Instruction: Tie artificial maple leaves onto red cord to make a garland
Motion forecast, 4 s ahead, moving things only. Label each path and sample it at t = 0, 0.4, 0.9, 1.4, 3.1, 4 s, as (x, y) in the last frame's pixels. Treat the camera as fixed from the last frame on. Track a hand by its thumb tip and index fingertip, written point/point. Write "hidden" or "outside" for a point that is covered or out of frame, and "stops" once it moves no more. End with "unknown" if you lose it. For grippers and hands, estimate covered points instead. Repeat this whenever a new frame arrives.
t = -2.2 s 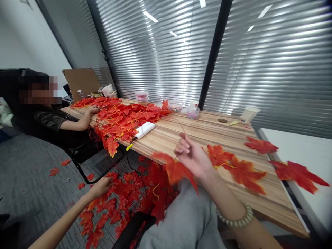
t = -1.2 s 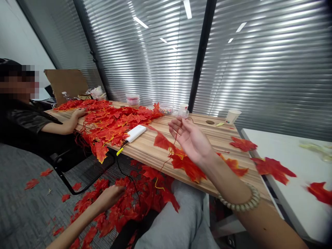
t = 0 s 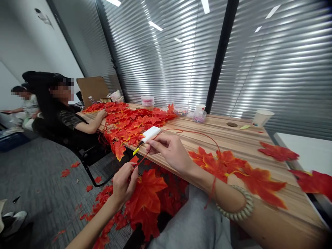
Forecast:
red cord: (163, 131) (166, 135) (159, 156) (164, 156) (167, 145) (184, 141)
red maple leaf sprig: (146, 197) (152, 198) (160, 200) (156, 195) (167, 188) (152, 204)
left hand: (136, 170)/(134, 180) (133, 175)/(136, 181) (147, 176)/(152, 180) (144, 175)/(149, 176) (128, 186)/(129, 185) (151, 182)/(152, 186)
right hand: (149, 141)/(146, 149) (154, 142)/(151, 149) (147, 171)/(146, 172) (150, 165)/(149, 171) (162, 148)/(162, 154) (191, 139)/(184, 141)

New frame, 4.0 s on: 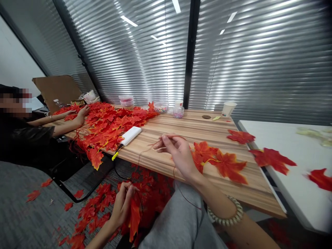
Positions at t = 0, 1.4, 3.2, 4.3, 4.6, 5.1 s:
red cord: (161, 140) (148, 183) (143, 189) (121, 170) (110, 185) (135, 164)
red maple leaf sprig: (135, 211) (135, 214) (142, 198) (117, 236) outside (140, 210)
left hand: (132, 188)/(134, 191) (135, 198)/(138, 190) (137, 192)/(139, 192) (121, 208)/(123, 205) (122, 205)/(125, 194) (131, 216)/(136, 212)
right hand: (163, 138)/(158, 141) (141, 184)/(138, 192) (146, 190)/(141, 197) (93, 194)/(99, 201) (90, 199)/(96, 204) (105, 200)/(111, 203)

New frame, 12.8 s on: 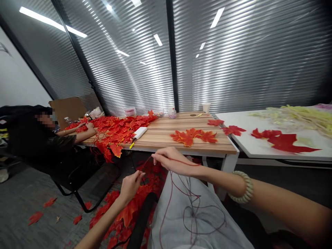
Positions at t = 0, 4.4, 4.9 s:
red cord: (174, 176) (221, 144) (230, 151)
left hand: (142, 175)/(142, 176) (191, 150)/(189, 153) unknown
right hand: (153, 156)/(156, 167) (231, 73)/(222, 84) unknown

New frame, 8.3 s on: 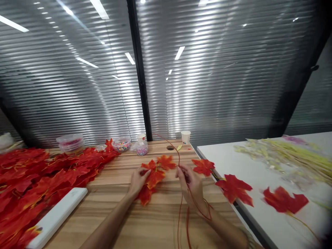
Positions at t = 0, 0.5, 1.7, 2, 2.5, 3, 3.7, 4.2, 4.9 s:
red cord: (183, 190) (179, 197) (183, 203) (186, 207) (183, 205) (185, 204) (185, 206) stops
orange-red maple leaf sprig: (148, 180) (145, 184) (133, 165) (150, 172) (157, 177) (156, 177) (160, 180) stops
orange-red maple leaf sprig: (162, 169) (159, 176) (159, 176) (159, 176) (159, 176) (159, 176) (159, 176) hidden hidden
left hand: (151, 170)/(151, 171) (150, 177)/(149, 174) (135, 164)/(131, 161) (152, 171)/(150, 164) (158, 177)/(157, 170) (156, 175)/(155, 170) (165, 185)/(164, 175) (165, 184)/(164, 175) (166, 187)/(165, 177)
right hand: (178, 171)/(176, 168) (170, 176)/(167, 176) (170, 176)/(170, 177) (166, 181)/(170, 184) (165, 179)/(164, 176) (167, 175)/(168, 176) (165, 181)/(164, 182) stops

